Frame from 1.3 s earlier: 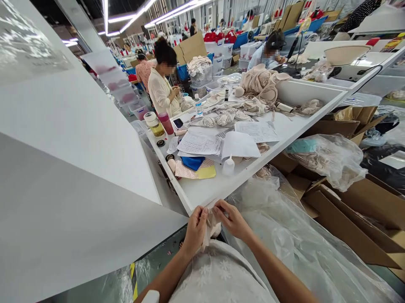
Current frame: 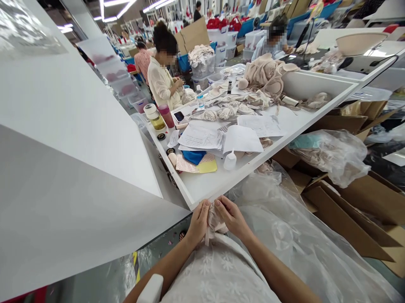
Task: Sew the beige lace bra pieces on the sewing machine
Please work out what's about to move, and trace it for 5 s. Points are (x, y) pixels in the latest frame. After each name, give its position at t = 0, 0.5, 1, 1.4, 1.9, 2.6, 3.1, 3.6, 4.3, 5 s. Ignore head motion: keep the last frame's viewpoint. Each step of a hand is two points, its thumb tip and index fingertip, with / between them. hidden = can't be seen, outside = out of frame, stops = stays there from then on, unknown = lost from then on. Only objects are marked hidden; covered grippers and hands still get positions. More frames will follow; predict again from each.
beige lace bra piece: (214, 222) (216, 221) (211, 220) (211, 230) (213, 215) (207, 214) (203, 216) (209, 213) (214, 217) (217, 218)
white plastic squeeze bottle with nozzle: (230, 162) (230, 162) (230, 162) (230, 162) (230, 162) (228, 161) (232, 181) (242, 226) (246, 221) (248, 218)
left hand: (209, 200)/(210, 211) (213, 203)/(210, 214) (215, 203)/(212, 215) (212, 203)/(211, 215) (205, 199)/(203, 212) (200, 200)/(203, 212) (196, 205)/(201, 208) (204, 200)/(208, 203) (211, 203)/(214, 203) (213, 203)/(216, 203)
right hand: (217, 200)/(222, 210) (221, 200)/(222, 210) (216, 208)/(217, 219) (213, 208)/(213, 218) (236, 172)/(236, 170) (229, 160)/(233, 157) unknown

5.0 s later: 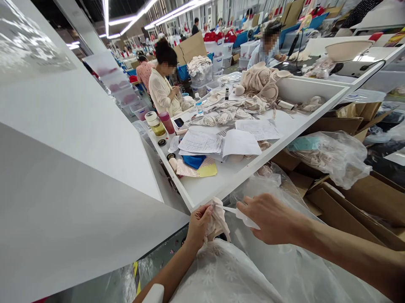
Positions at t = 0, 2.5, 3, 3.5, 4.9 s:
beige lace bra piece: (217, 221) hidden hidden (215, 238) (218, 224)
white plastic squeeze bottle with nozzle: (247, 219) (235, 164) stops
right hand: (253, 227)/(248, 218) (202, 215)/(208, 220) (214, 219)/(216, 224) (215, 220)/(213, 223) (221, 205)/(223, 215)

